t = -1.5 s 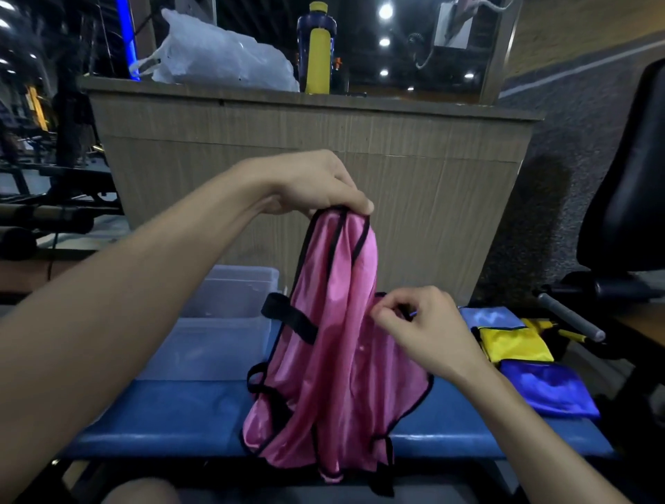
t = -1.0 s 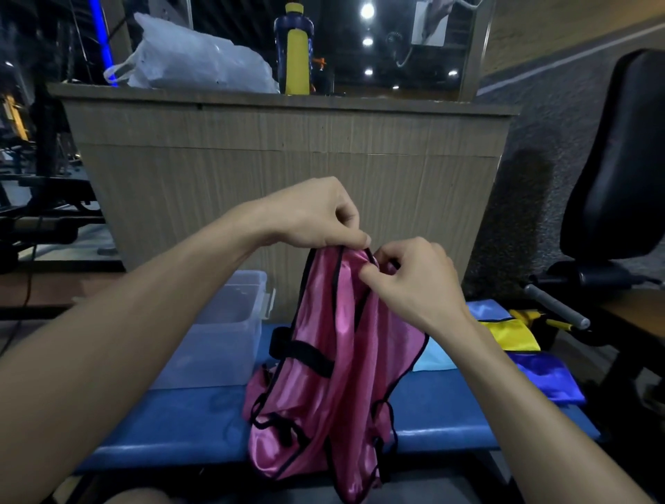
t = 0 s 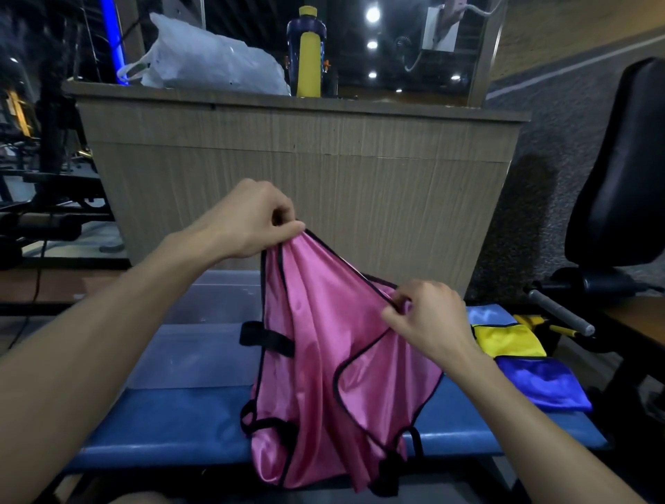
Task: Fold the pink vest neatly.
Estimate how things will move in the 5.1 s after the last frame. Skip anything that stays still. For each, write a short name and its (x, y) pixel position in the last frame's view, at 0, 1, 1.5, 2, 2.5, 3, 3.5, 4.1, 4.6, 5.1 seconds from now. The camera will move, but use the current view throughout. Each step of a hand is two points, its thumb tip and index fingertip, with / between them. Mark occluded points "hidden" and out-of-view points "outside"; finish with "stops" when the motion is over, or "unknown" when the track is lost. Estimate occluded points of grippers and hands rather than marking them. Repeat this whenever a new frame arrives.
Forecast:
pink vest with black trim: (330, 364) (299, 287) (334, 342) (333, 338) (336, 361) (319, 378) (324, 400) (345, 384) (368, 372) (315, 362)
left hand: (303, 224)/(289, 236) (196, 111)/(204, 134) (229, 208)/(229, 208) (202, 236)/(210, 238) (216, 272)/(228, 270) (255, 275)/(255, 276) (322, 299)/(322, 300) (286, 301)/(292, 287) (332, 343)/(326, 343) (342, 202)/(318, 232)
right hand: (389, 309)/(401, 314) (478, 233)/(492, 252) (455, 224)/(454, 230) (492, 217)/(481, 229) (463, 254)/(441, 242) (389, 275)/(394, 284) (325, 295)/(330, 306) (373, 296)/(360, 294) (387, 253)/(371, 254) (401, 272)/(384, 268)

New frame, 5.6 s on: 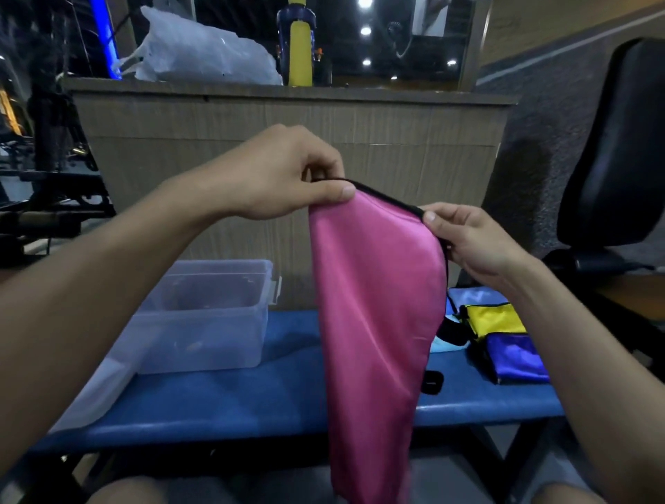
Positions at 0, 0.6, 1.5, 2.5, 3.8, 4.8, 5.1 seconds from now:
pink vest with black trim: (376, 338) (375, 339) (414, 312) (371, 383) (366, 378) (378, 378) (380, 377)
left hand: (353, 189)/(341, 198) (392, 195)/(376, 200) (312, 259)/(323, 262) (341, 362)/(341, 354) (479, 430)/(476, 423) (498, 399)/(492, 408) (504, 392)/(492, 401)
right hand: (421, 216)/(409, 220) (463, 265)/(464, 275) (369, 227)/(364, 228) (380, 338)/(373, 336) (512, 448)/(496, 436) (519, 432)/(512, 434) (524, 404)/(512, 424)

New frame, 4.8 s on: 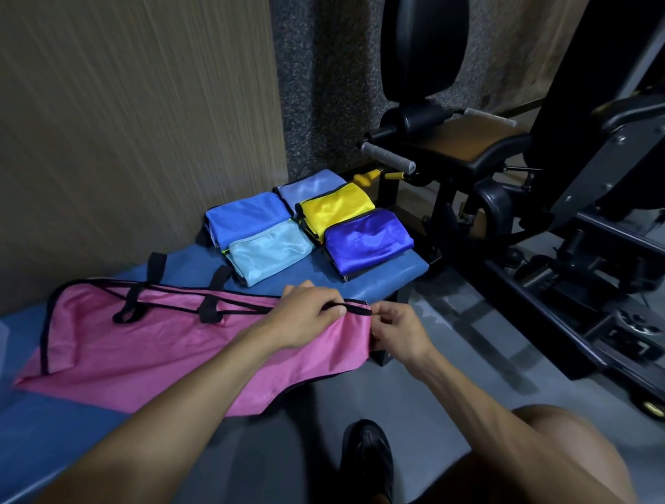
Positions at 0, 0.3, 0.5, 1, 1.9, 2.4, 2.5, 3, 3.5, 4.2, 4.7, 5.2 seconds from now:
pink vest with black trim: (197, 345) (198, 343) (200, 344) (241, 343) (235, 336) (235, 332) (243, 332) (229, 336) (233, 330) (233, 333) (226, 331) (239, 325)
left hand: (342, 303)/(339, 315) (348, 292)/(339, 306) (347, 293)/(343, 299) (237, 324)/(219, 294) (181, 301)/(174, 289) (45, 357)/(51, 327) (35, 365)/(42, 343) (157, 321)/(147, 313) (162, 278)/(149, 267) (248, 263)/(215, 287) (231, 267)/(219, 276) (237, 259)/(237, 245)
right hand: (371, 323)/(364, 329) (368, 296)/(362, 321) (351, 305)/(360, 320) (370, 281)/(371, 298) (363, 273)/(371, 297) (368, 252)/(373, 270) (372, 243)/(377, 257) (352, 223)/(358, 232) (363, 230)/(365, 240) (350, 227)/(354, 244) (343, 225)/(348, 243) (379, 232)/(383, 247)

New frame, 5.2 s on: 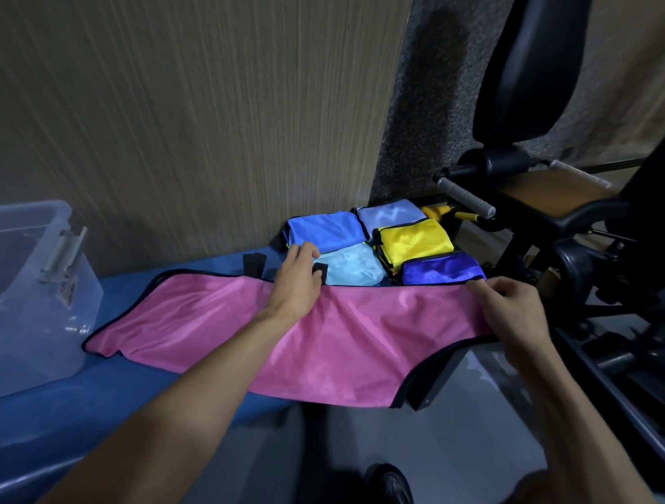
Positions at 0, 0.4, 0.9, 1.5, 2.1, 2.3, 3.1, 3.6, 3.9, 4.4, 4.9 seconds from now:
pink vest with black trim: (306, 341) (286, 351) (233, 333) (211, 334) (224, 326) (220, 327) (227, 337) (247, 356) (237, 357) (241, 348) (239, 357)
left hand: (314, 273)/(316, 259) (298, 311)/(298, 312) (182, 302)/(183, 280) (122, 248)/(162, 276) (141, 273)/(156, 251) (145, 273)/(156, 254) (239, 357)/(237, 311) (227, 345)/(225, 312) (221, 341)/(222, 304) (248, 353)/(243, 305) (264, 324)/(261, 286)
right hand: (472, 281)/(472, 297) (396, 249)/(402, 262) (238, 234)/(243, 243) (138, 255)/(145, 271) (266, 309)/(260, 308) (264, 315)/(273, 318) (285, 316)/(297, 322) (298, 291)/(307, 315) (282, 295)/(288, 312) (293, 286)/(305, 305) (283, 315)/(299, 326)

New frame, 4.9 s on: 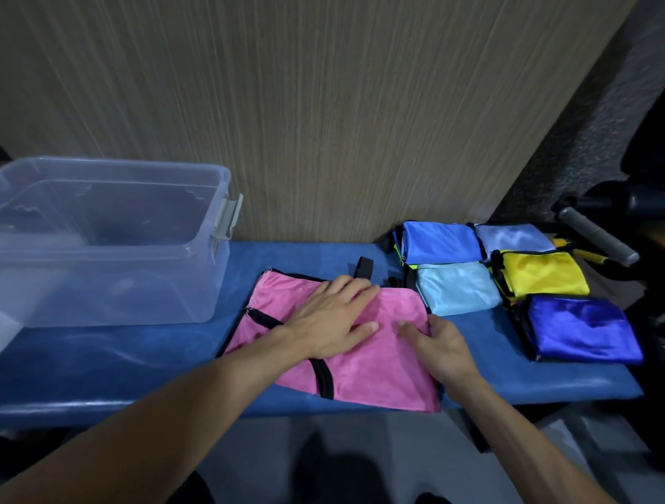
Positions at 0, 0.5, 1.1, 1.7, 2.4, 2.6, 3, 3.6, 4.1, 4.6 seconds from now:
pink vest with black trim: (345, 348) (347, 340) (291, 331) (289, 305) (282, 314) (280, 315) (277, 313) (278, 312) (280, 316) (269, 314)
left hand: (378, 323)/(376, 284) (367, 314)/(369, 274) (300, 278)/(314, 281) (264, 265)/(279, 241) (239, 376)/(247, 358) (219, 345)/(232, 349) (213, 336)/(225, 334) (242, 293)/(246, 253) (260, 290)/(278, 259) (242, 379)/(262, 354)
right hand: (396, 318)/(407, 334) (390, 323)/(396, 309) (285, 317)/(302, 260) (242, 366)/(247, 312) (299, 379)/(298, 337) (310, 383)/(298, 344) (301, 376)/(294, 342) (299, 376)/(293, 340) (296, 376)/(294, 342) (295, 379)/(297, 369)

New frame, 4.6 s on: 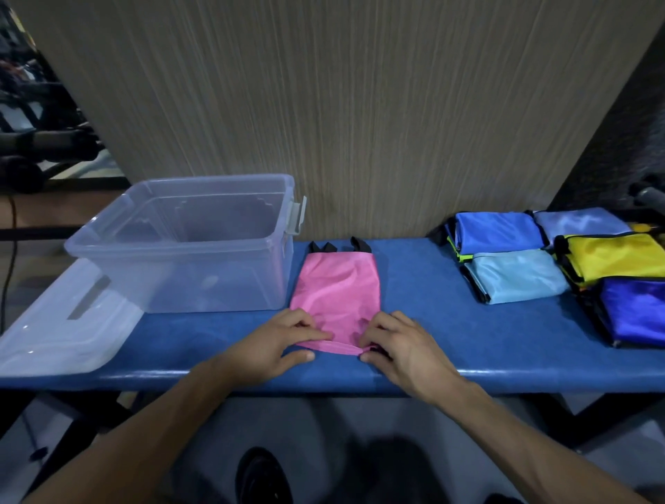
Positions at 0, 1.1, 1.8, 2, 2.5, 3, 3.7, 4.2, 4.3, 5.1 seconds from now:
pink vest with black trim: (336, 299) (345, 288) (389, 307) (388, 306) (387, 295) (386, 296) (386, 300) (387, 300) (387, 300) (379, 308)
left hand: (316, 355)/(331, 334) (317, 316)/(320, 308) (355, 254)/(363, 242) (354, 256)/(354, 241) (381, 320)/(406, 319) (383, 326)/(402, 331) (353, 339)/(347, 339) (384, 377)/(368, 354) (375, 361)/(366, 353) (370, 324)/(362, 327)
right hand: (362, 357)/(362, 348) (385, 297)/(388, 308) (404, 292)/(425, 260) (421, 295)/(421, 270) (434, 393)/(400, 340) (412, 320)/(416, 324) (400, 316)/(400, 318) (405, 350)/(385, 315) (405, 353)/(386, 318) (415, 364)/(385, 332)

